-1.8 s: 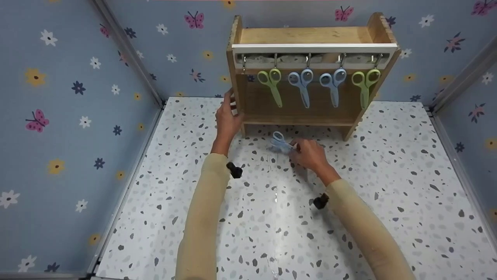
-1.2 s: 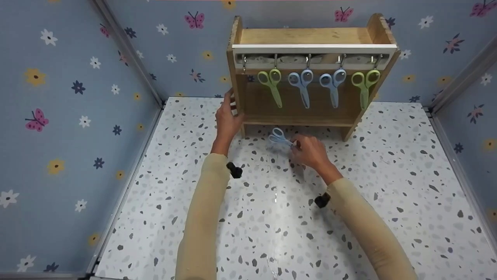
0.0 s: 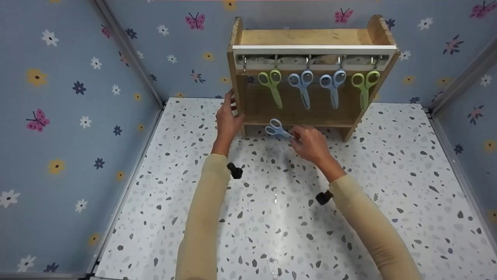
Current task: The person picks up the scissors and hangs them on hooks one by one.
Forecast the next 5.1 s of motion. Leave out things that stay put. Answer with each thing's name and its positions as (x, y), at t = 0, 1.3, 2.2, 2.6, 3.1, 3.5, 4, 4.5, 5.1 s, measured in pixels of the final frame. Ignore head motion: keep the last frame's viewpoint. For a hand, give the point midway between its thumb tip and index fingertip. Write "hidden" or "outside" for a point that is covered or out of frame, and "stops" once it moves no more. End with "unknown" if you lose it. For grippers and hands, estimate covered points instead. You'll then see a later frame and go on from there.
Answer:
light blue scissors: (280, 131) (272, 121) (265, 112) (262, 106) (256, 101) (253, 96) (251, 91) stops
right hand: (285, 134) (278, 125) (272, 116) (269, 111) (264, 107) (260, 102) (256, 99) (253, 98) (252, 98)

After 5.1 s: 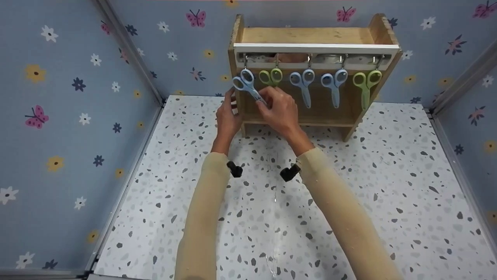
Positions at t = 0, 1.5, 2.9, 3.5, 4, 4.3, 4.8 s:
right hand: (253, 96) (253, 106) (250, 105) (254, 105) (259, 106) (264, 108) (275, 114)

